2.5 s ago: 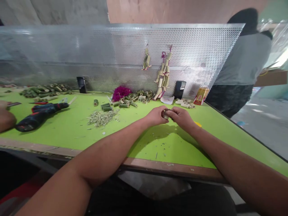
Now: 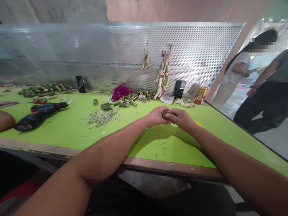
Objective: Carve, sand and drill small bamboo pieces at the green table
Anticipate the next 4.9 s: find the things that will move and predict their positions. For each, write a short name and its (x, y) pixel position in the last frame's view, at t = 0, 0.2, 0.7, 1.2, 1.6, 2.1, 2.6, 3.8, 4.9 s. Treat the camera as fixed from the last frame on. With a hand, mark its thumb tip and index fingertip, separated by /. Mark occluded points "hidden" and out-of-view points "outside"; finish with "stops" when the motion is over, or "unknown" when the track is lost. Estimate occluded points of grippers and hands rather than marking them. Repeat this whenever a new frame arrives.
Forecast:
right hand: (166, 112)/(171, 117) (167, 111)/(171, 116) (167, 111)/(171, 116) (168, 110)/(172, 115) (166, 111)/(171, 117) (168, 110)/(173, 116) (166, 112)/(172, 117) (173, 107)/(173, 112) (169, 108)/(173, 115)

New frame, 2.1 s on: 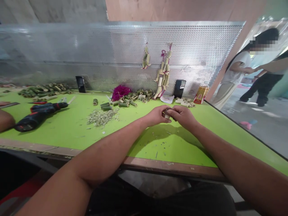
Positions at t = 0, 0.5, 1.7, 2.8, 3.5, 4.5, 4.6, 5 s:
dark folded sandpaper: (166, 112) (166, 111) (171, 111) (169, 108) (165, 110) (175, 112) stops
left hand: (172, 122)/(171, 113) (170, 123)/(168, 115) (169, 121)/(169, 112) (172, 121)/(169, 114) (173, 119)/(169, 113) (175, 117)/(174, 108) (175, 117)/(174, 108) (174, 118)/(174, 106)
right hand: (168, 110)/(173, 116) (167, 112)/(172, 117) (173, 107)/(174, 112) (169, 108)/(173, 115) (165, 111)/(171, 116) (174, 104)/(172, 111) stops

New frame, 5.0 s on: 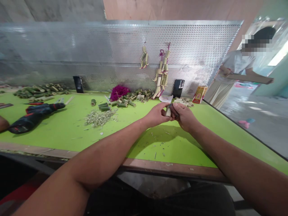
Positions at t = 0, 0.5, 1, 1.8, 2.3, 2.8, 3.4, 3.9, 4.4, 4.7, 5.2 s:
short pale bamboo piece: (168, 112) (168, 115) (168, 113) (167, 113) (166, 113) (167, 110) (165, 106) (169, 112) (166, 107) (170, 111) (168, 112)
left hand: (173, 118)/(173, 106) (171, 121)/(167, 114) (171, 121)/(167, 114) (171, 115)/(170, 115) (169, 117)/(167, 117) (171, 114)/(167, 116) (168, 107)/(165, 110) (172, 116)/(171, 115) (169, 109)/(166, 112) (174, 112)/(175, 113) (173, 115)/(173, 114)
right hand: (174, 103)/(173, 112) (168, 109)/(173, 114) (169, 107)/(174, 113) (169, 106)/(172, 112) (169, 107)/(173, 112) (174, 103)/(176, 110) (171, 105)/(177, 111) (170, 105)/(175, 112) (174, 103)/(177, 109) (173, 105)/(176, 110) (170, 106)/(177, 110)

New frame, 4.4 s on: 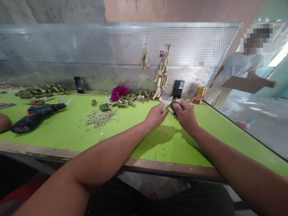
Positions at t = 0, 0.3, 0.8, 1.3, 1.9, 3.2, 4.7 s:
short pale bamboo piece: (166, 107) (169, 112) (167, 113) (167, 108) (168, 113) (169, 111) (169, 107)
left hand: (168, 110)/(165, 113) (173, 112)/(175, 113) (173, 115)/(173, 115) (170, 109)/(172, 107) (174, 115)/(173, 114) (173, 111)/(174, 110) (169, 108)/(166, 107)
right hand: (173, 104)/(176, 110) (172, 106)/(175, 111) (170, 106)/(176, 110) (172, 106)/(178, 108) (170, 107)/(170, 108) (174, 109)/(169, 105) (172, 109)/(167, 107)

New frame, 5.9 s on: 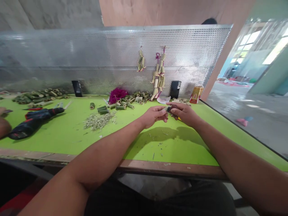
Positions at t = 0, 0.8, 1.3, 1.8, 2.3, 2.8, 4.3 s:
left hand: (167, 110)/(169, 111) (169, 115)/(170, 114) (169, 112)/(168, 115) (164, 107)/(164, 106) (168, 115)/(169, 114) (164, 112)/(161, 113) (165, 106)/(164, 111)
right hand: (171, 110)/(166, 105) (167, 108)/(169, 114) (170, 110)/(165, 106) (172, 106)/(169, 104) (164, 112)/(164, 111) (173, 105)/(174, 111) (167, 107)/(170, 111)

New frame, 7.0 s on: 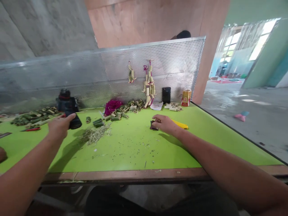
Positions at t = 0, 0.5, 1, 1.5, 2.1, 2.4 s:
blue and red cordless drill: (68, 108) (153, 105) (171, 106) (150, 119) (148, 124) (148, 124)
left hand: (79, 113)/(74, 112) (153, 112)/(158, 113) (141, 119)/(140, 116) (134, 115)/(132, 116) stops
right hand: (153, 124)/(152, 120) (169, 105)/(152, 111) (170, 106)/(167, 105) (154, 126)/(153, 120) (152, 132)/(149, 124) (151, 131)/(150, 126)

